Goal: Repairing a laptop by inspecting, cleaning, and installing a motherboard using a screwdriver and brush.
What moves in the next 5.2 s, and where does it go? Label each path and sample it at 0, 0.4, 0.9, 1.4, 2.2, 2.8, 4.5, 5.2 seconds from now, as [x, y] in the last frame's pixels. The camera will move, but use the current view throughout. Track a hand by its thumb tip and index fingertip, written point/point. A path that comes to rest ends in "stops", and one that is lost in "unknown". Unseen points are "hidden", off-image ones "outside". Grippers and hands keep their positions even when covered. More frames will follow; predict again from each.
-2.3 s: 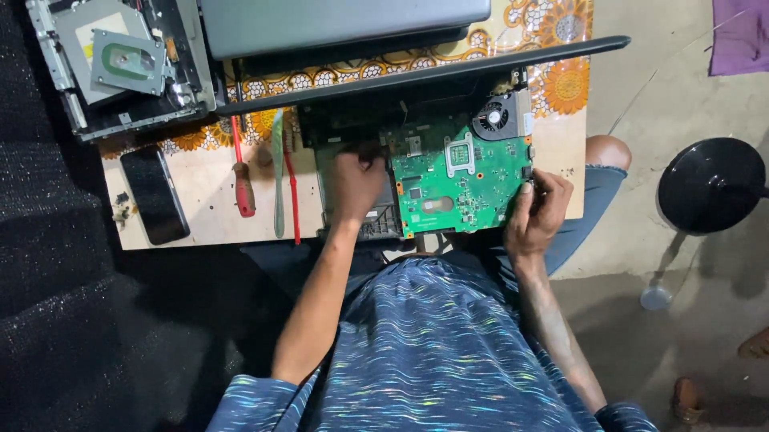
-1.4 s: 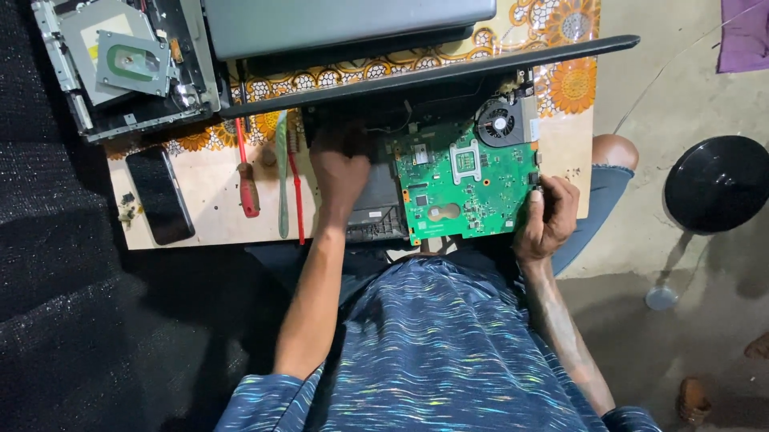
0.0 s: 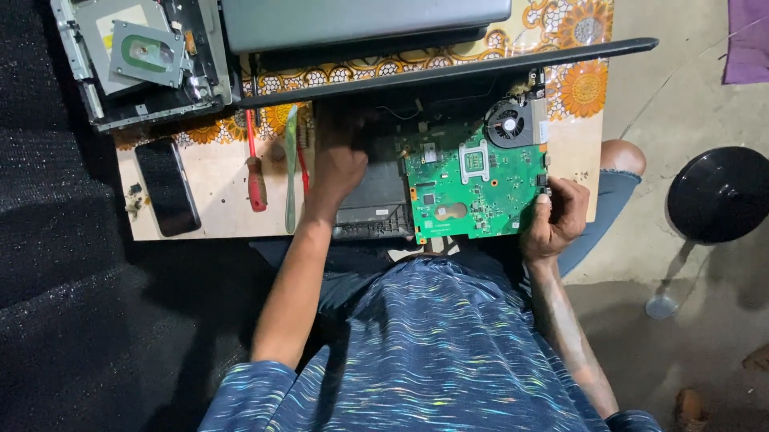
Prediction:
green motherboard with cooling fan: [477, 178] [476, 178] [476, 179] [474, 168] [474, 170] [474, 168] [473, 167] [479, 161]
black Toshiba laptop screen lid: [447, 76] [447, 76] [447, 76] [447, 76] [447, 76] [447, 76] hidden [411, 7]
left hand: [366, 155]/[354, 172] [373, 161]/[356, 173] [375, 162]/[360, 176] [398, 158]/[378, 172] [373, 137]/[369, 155] [419, 176]/[421, 155] unknown
right hand: [545, 196]/[553, 180] [544, 195]/[550, 180] [544, 194]/[550, 180] [543, 182]/[548, 168] [531, 190]/[546, 171] [527, 197]/[546, 172] [529, 202]/[550, 175] [538, 194]/[561, 174]

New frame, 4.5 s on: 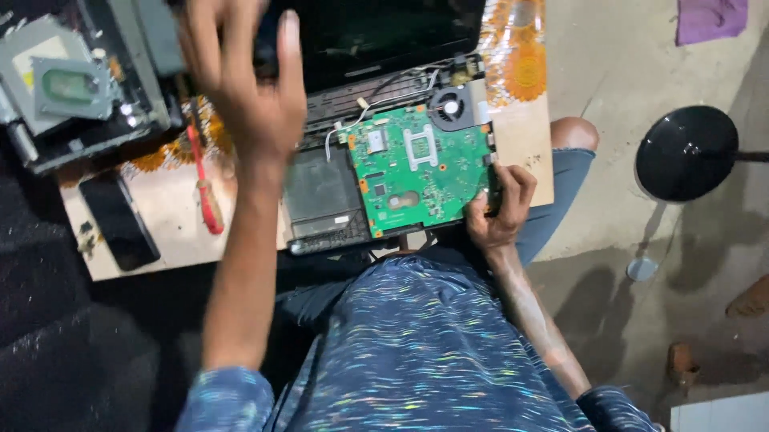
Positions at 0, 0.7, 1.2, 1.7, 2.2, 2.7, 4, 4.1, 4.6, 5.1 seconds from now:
green motherboard with cooling fan: [423, 166] [427, 159] [427, 161] [425, 167] [413, 187] [409, 215] [419, 204] [417, 191] [421, 171] [419, 158]
right hand: [482, 193]/[497, 164] [488, 185]/[508, 163] [482, 181]/[503, 171] [483, 199]/[503, 188] [479, 223]/[503, 216] [476, 238]/[500, 238] [478, 229]/[500, 227] [475, 222]/[498, 218] [481, 208]/[498, 194] [482, 184]/[497, 169]

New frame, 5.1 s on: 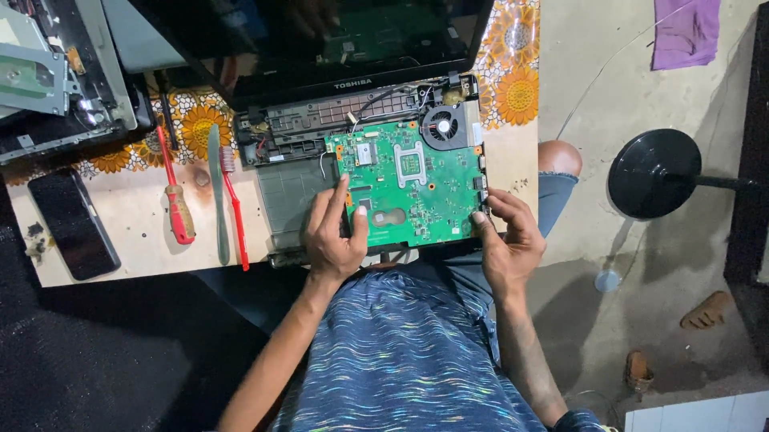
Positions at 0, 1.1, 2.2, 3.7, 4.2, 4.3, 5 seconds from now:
green motherboard with cooling fan: [411, 182] [409, 214] [369, 308] [331, 339] [203, 402] [201, 401] [196, 411]
left hand: [358, 209]/[347, 177] [350, 229]/[312, 222] [283, 336]/[247, 296] outside/[85, 404] [177, 426]/[172, 385] [173, 395]/[169, 365] [166, 394]/[155, 378]
right hand: [474, 212]/[490, 198] [469, 248]/[499, 220] [472, 292]/[474, 293] [423, 304]/[415, 297] [284, 348]/[270, 338] [269, 349]/[252, 336] [171, 253]/[165, 233]

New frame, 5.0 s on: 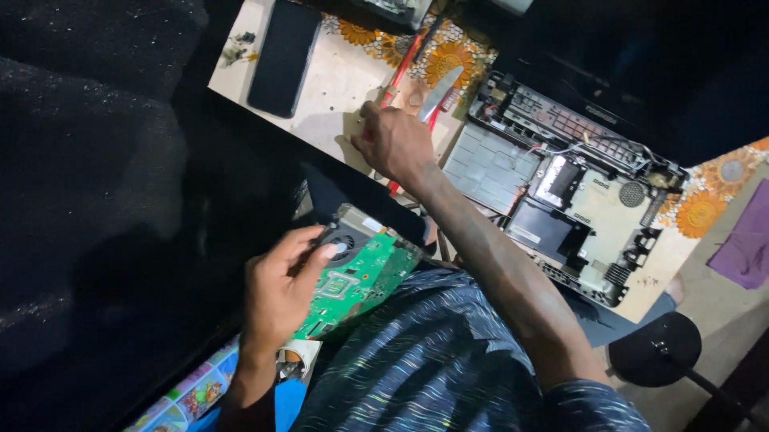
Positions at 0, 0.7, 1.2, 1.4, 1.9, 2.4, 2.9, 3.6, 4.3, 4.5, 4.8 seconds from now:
green motherboard with cooling fan: [346, 282] [441, 202] [553, 183] [543, 194] [552, 206] [557, 221] [561, 222] [566, 218] [527, 232] [526, 233] [523, 237]
red screwdriver: [389, 96] [585, 192] [618, 303] [581, 294] [568, 301] [582, 307] [583, 307] [589, 309] [583, 320] stops
left hand: [332, 250]/[327, 231] [428, 184]/[413, 143] [564, 198]/[583, 166] [556, 207]/[571, 169] [583, 214]/[597, 176] [588, 232]/[608, 200] [588, 233]/[614, 200] [591, 239]/[617, 206] [584, 259]/[598, 234] [585, 264]/[599, 237] [582, 270]/[597, 242]
right hand: [359, 140]/[362, 121] [584, 260]/[605, 205] [582, 351]/[578, 326] [578, 350]/[569, 335] [598, 340]/[563, 327] [600, 335]/[580, 316] [604, 338]/[582, 318] [602, 337]/[592, 320] [583, 344]/[602, 323] [589, 345]/[591, 321] [572, 341]/[588, 316]

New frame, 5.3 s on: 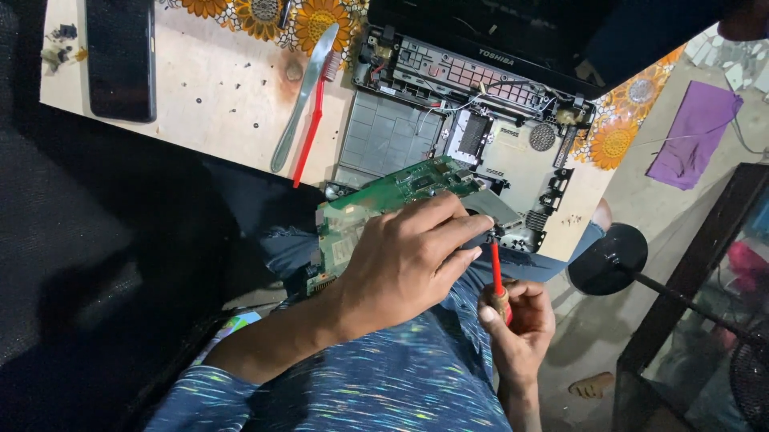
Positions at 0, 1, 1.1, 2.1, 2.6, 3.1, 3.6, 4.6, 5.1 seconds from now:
green motherboard with cooling fan: [408, 224] [407, 226] [406, 226] [406, 223] [412, 220] [427, 203] [424, 205] [426, 219] [427, 220]
left hand: [474, 247]/[486, 220] [474, 243]/[487, 216] [473, 241]/[488, 215] [474, 241]/[482, 213] [472, 232]/[479, 192] [472, 219]/[479, 179] [472, 229]/[480, 191] [477, 250]/[483, 217] [478, 257]/[487, 227]
right hand: [484, 310]/[504, 291] [480, 305]/[502, 291] [491, 303]/[495, 281] [481, 309]/[510, 293] [480, 305]/[512, 295] [512, 312]/[519, 298] [500, 310]/[534, 298] [531, 314]/[532, 300] [493, 313]/[499, 283]

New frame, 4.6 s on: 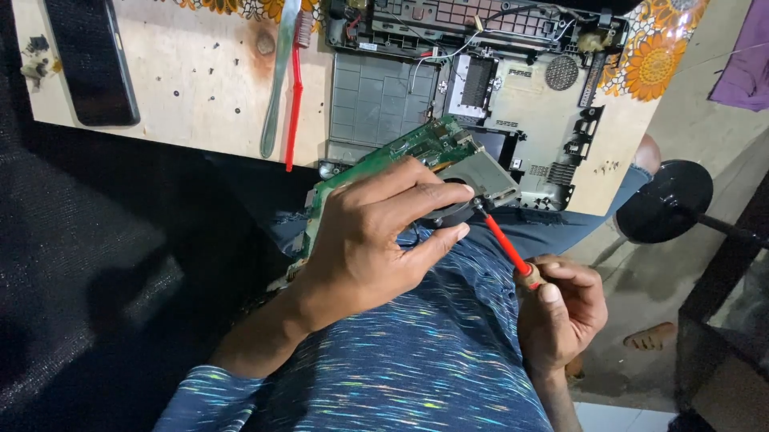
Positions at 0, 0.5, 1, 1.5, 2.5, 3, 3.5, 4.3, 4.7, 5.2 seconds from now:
red screwdriver: [514, 258] [505, 262] [502, 262] [498, 262] [496, 262] [496, 262] [492, 267] [500, 266] [496, 266] [493, 265]
left hand: [467, 227]/[467, 189] [469, 234]/[473, 199] [471, 240]/[476, 210] [470, 237]/[478, 212] [470, 236]/[481, 209] [472, 239]/[478, 209] [471, 241]/[480, 214] [471, 241]/[478, 214] [470, 240]/[476, 212] [468, 235]/[473, 202]
right hand: [548, 287]/[549, 271] [504, 288]/[511, 255] [483, 282]/[515, 269] [482, 283]/[505, 269] [479, 283]/[504, 269] [482, 285]/[510, 280] [493, 291]/[483, 271] [481, 288]/[511, 278] [475, 286]/[500, 274] [507, 287]/[477, 271]

